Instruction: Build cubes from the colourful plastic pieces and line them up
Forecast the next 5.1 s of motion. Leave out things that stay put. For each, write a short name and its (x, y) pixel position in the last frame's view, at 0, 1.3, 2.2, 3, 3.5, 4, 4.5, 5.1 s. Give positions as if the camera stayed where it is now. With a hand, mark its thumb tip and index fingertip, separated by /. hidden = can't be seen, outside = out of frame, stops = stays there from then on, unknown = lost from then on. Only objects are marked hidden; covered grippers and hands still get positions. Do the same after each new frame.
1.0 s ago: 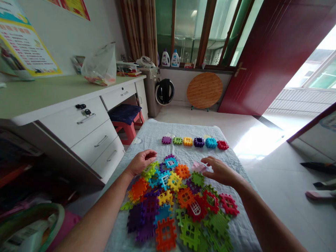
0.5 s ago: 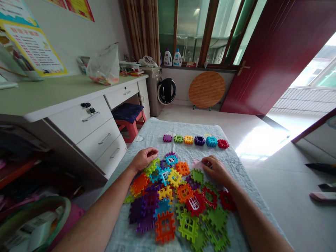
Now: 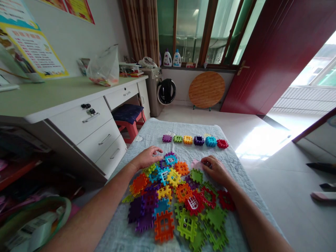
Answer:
light blue plastic tile: (171, 160) (171, 160) (181, 161) (182, 170) (182, 173) (182, 175) (206, 153) (211, 158)
lime green window tile: (150, 169) (157, 160) (161, 163) (157, 165) stops
left hand: (164, 158)/(164, 154) (161, 163)/(162, 160) (164, 168)/(164, 166) (164, 159)/(165, 157) (158, 154)/(159, 152) stops
right hand: (204, 166)/(202, 163) (204, 166)/(201, 163) (177, 166)/(177, 158) (183, 179)/(174, 164) (194, 176)/(181, 166) (187, 182)/(174, 171) (203, 159)/(202, 148) (212, 164)/(208, 154)

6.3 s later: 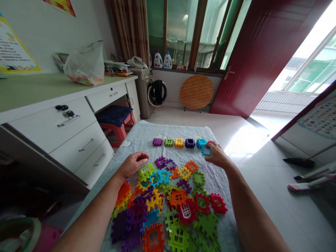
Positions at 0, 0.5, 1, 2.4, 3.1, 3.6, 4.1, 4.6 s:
light blue plastic tile: (207, 150) (203, 141) stops
lime green window tile: (146, 172) (146, 172) (146, 172) (146, 172) (145, 170) (144, 164) (136, 154) (142, 165)
left hand: (149, 160)/(149, 159) (149, 160)/(149, 159) (149, 161)/(149, 159) (150, 163)/(151, 163) (149, 173)/(153, 165) (147, 170)/(151, 161) (141, 156)/(139, 149) (147, 172)/(144, 159)
right hand: (206, 157)/(204, 147) (205, 145)/(200, 137) (204, 145)/(201, 134) (200, 166)/(195, 163) stops

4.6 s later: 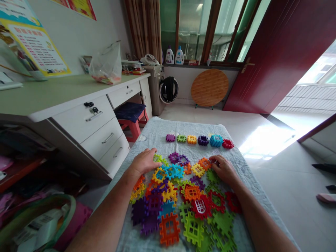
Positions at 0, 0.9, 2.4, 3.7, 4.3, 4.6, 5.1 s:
lime green window tile: (157, 158) (154, 154) (161, 135) stops
left hand: (161, 165)/(158, 153) (152, 159)/(156, 148) (158, 141)/(163, 132) (157, 141)/(164, 130) (148, 167)/(152, 159) (158, 168)/(160, 160) (153, 185)/(161, 167)

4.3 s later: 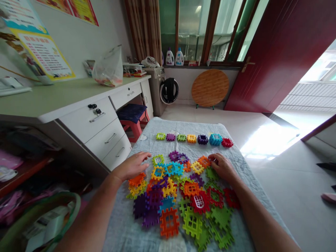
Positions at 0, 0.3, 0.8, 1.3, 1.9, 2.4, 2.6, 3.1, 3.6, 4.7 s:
yellow frame tile: (159, 172) (159, 172) (158, 172) (159, 166) (162, 166) (162, 168) (162, 166) (163, 163) (162, 163) (166, 168)
yellow plastic tile: (169, 188) (169, 188) (169, 188) (169, 188) (169, 188) (166, 188) (166, 188) (184, 171) (187, 168) hidden
left hand: (148, 165)/(153, 157) (158, 165)/(160, 158) (153, 182)/(161, 164) (158, 173)/(160, 163) (163, 178)/(166, 163) (162, 174)/(165, 162) (162, 172)/(165, 162) (161, 170)/(164, 158) (162, 169)/(164, 157) (152, 155)/(156, 153)
right hand: (213, 162)/(208, 160) (213, 163)/(208, 160) (212, 163)/(208, 160) (192, 173)/(181, 169) (181, 179)/(176, 178) (167, 193)/(164, 187) (170, 195)/(167, 189) (186, 177)/(181, 164) (188, 174)/(185, 161) (169, 176)/(165, 163)

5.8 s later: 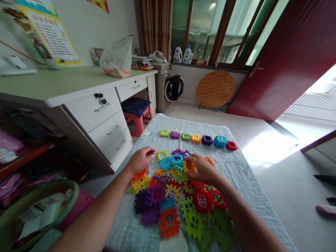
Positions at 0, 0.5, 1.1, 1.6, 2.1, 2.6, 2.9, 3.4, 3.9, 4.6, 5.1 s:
yellow frame tile: (188, 165) (199, 149) (196, 136) stops
yellow plastic tile: (190, 168) (199, 151) (196, 138) stops
orange window tile: (191, 166) (191, 166) (191, 166) (191, 166) (191, 166) (191, 166) (191, 166) (188, 164) (196, 157) (211, 156) (204, 157)
right hand: (190, 173)/(184, 161) (200, 157)/(196, 146) (197, 141)/(195, 133) (195, 141)/(194, 135) (200, 141)/(199, 132) (209, 163)/(206, 159) (197, 161)/(195, 155) (191, 163)/(185, 158) (195, 162)/(194, 151) (209, 160)/(212, 156) (203, 163)/(201, 159)

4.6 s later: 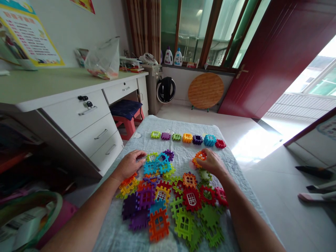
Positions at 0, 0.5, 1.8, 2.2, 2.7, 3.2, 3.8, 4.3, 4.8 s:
orange window tile: (201, 155) (194, 156) (191, 158) (184, 155) (186, 156) (158, 136) (146, 134) stops
orange plastic tile: (198, 162) (194, 158) (191, 160) (185, 157) (187, 158) (158, 138) (146, 135) stops
left hand: (146, 159)/(147, 156) (146, 160)/(147, 157) (149, 158)/(152, 154) (180, 158)/(183, 151) (184, 162)/(185, 156) (155, 142)/(160, 134) (142, 138)/(148, 131) stops
right hand: (198, 159)/(201, 155) (192, 162)/(191, 158) (191, 163)/(191, 156) (184, 161)/(186, 150) (200, 155)/(199, 150) (200, 157)/(198, 153) stops

